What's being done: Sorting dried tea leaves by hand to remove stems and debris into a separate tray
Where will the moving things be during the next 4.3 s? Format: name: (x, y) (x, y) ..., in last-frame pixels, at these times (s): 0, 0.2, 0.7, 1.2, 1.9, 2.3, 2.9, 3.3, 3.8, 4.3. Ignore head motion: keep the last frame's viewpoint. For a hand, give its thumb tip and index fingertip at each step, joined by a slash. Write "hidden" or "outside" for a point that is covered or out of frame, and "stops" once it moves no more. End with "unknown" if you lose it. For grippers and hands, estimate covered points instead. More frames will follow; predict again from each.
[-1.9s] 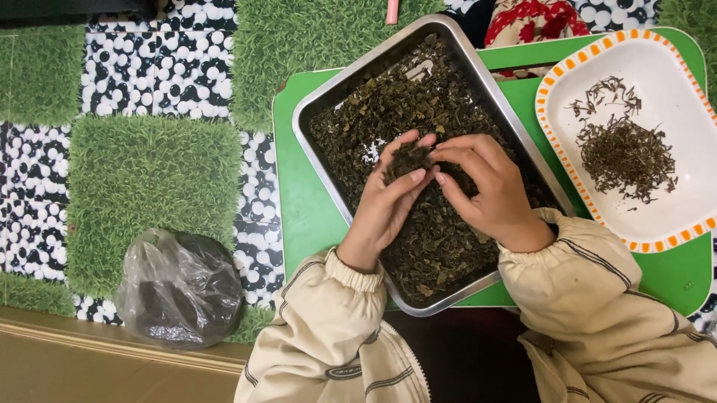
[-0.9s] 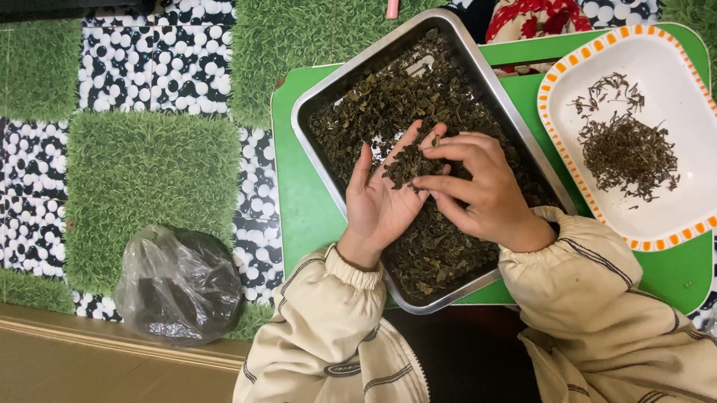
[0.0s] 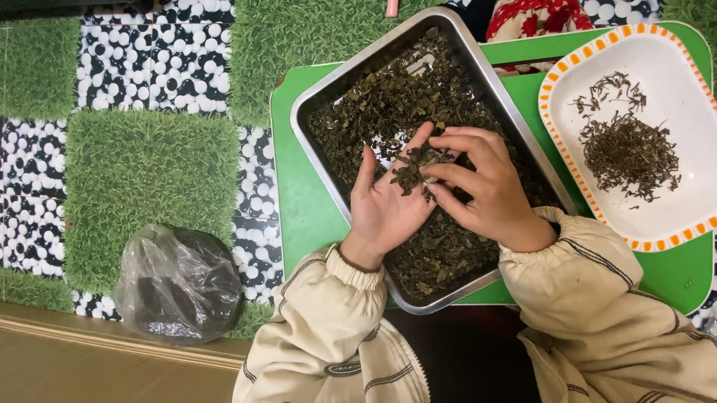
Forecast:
left hand: (366, 150)/(427, 131) (371, 151)/(430, 130) (372, 152)/(432, 127) (372, 159)/(433, 126) (383, 163)/(395, 138) (350, 154)/(355, 134) (376, 160)/(380, 149) (379, 164)/(377, 158) (382, 162)/(376, 160) (423, 175)/(421, 172)
right hand: (432, 179)/(424, 170) (430, 178)/(428, 170) (433, 178)/(434, 178) (445, 169)/(442, 171) (449, 160)/(445, 161) (448, 181)/(435, 177) (438, 181)/(434, 175) (434, 183)/(431, 174) (432, 184)/(430, 175) (429, 172)/(431, 165)

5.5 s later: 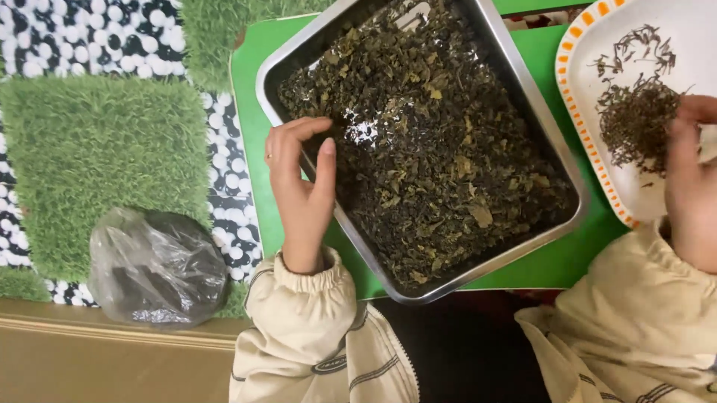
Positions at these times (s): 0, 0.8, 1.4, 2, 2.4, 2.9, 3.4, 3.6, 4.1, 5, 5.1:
left hand: (327, 142)/(330, 130) (337, 148)/(342, 133) (330, 147)/(340, 134) (382, 182)/(403, 174) (410, 200)/(421, 187) (421, 208)/(430, 194) (429, 217)/(436, 201) (438, 221)/(442, 210) (436, 222)/(435, 223) (432, 225)/(427, 231) (431, 225)/(427, 230)
right hand: (672, 128)/(679, 105) (435, 210)/(400, 188) (433, 181)/(423, 169) (449, 171)/(440, 168) (447, 219)/(440, 201) (444, 201)/(446, 195) (446, 207)/(451, 209) (447, 211)/(449, 211) (446, 217)/(448, 217) (437, 215)/(433, 215) (435, 214)/(432, 215)

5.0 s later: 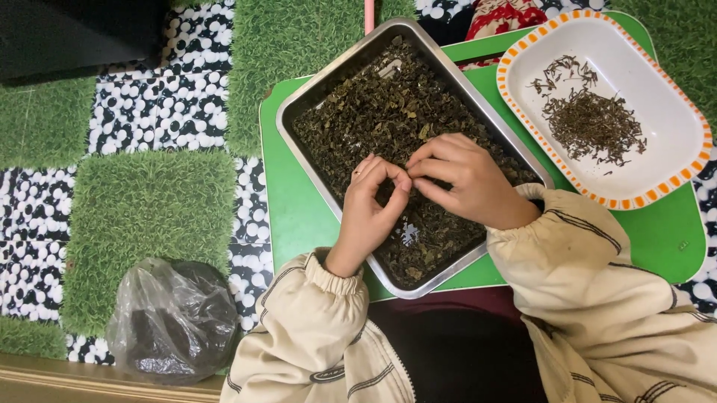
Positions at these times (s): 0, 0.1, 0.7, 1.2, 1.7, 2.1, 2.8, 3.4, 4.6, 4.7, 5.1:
left hand: (409, 180)/(406, 187) (408, 180)/(406, 186) (410, 177)/(408, 179) (412, 176)/(408, 178) (410, 179)/(408, 181) (406, 175)/(406, 177) (406, 176)/(404, 180) (403, 175)/(404, 177) stops

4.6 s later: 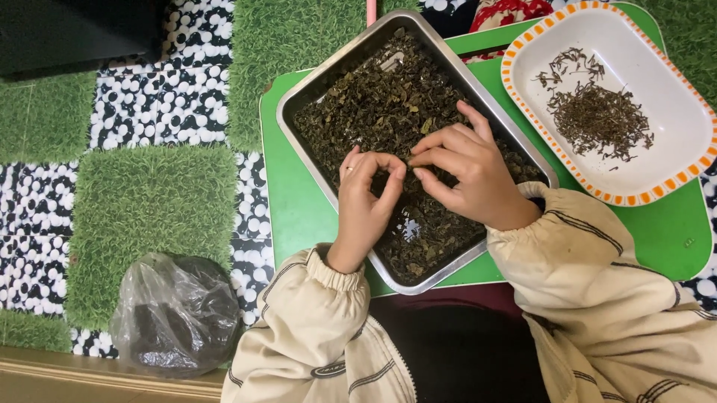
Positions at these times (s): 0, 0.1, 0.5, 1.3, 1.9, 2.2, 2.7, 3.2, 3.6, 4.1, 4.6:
left hand: (402, 168)/(402, 169) (402, 167)/(403, 169) (405, 169)/(405, 169) (403, 172)/(403, 173) (412, 173)/(409, 175) (407, 174)/(404, 180) (404, 181)/(399, 190) (404, 174)/(403, 181) (404, 179)/(400, 185) (401, 184)/(396, 189) (398, 176)/(399, 184)

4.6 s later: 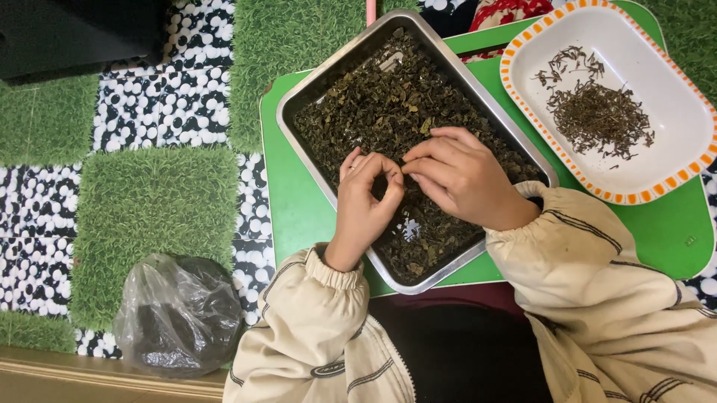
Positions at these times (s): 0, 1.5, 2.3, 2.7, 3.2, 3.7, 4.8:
left hand: (398, 176)/(399, 183) (407, 172)/(408, 172) (410, 176)/(417, 175) (409, 176)/(421, 181) (407, 173)/(421, 181) (407, 180)/(414, 188) (408, 175)/(413, 184)
right hand: (408, 171)/(407, 170) (408, 172)/(401, 168) (414, 169)/(413, 168) (416, 164)/(414, 169) (420, 163)/(415, 169) (416, 166)/(413, 174) (576, 77)/(574, 85)

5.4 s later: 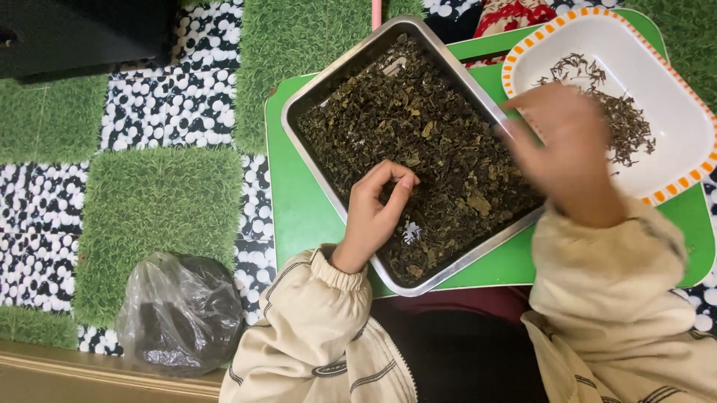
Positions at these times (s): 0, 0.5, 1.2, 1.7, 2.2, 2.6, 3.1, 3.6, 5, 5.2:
left hand: (409, 176)/(415, 186) (409, 175)/(417, 174) (429, 198)/(431, 186) (426, 211)/(428, 197) (425, 206)/(424, 202) (419, 187)/(425, 177) (413, 176)/(415, 161) (421, 180)/(421, 167) (393, 166)/(395, 156) (393, 166)/(396, 156)
right hand: (503, 128)/(500, 113) (424, 180)/(420, 168) (446, 162)/(446, 152) (444, 166)/(445, 155) (443, 169)/(444, 158) (442, 170)/(443, 160) (431, 183)/(425, 172) (429, 186)/(425, 176) (422, 214)/(414, 176) (426, 262)/(395, 221)

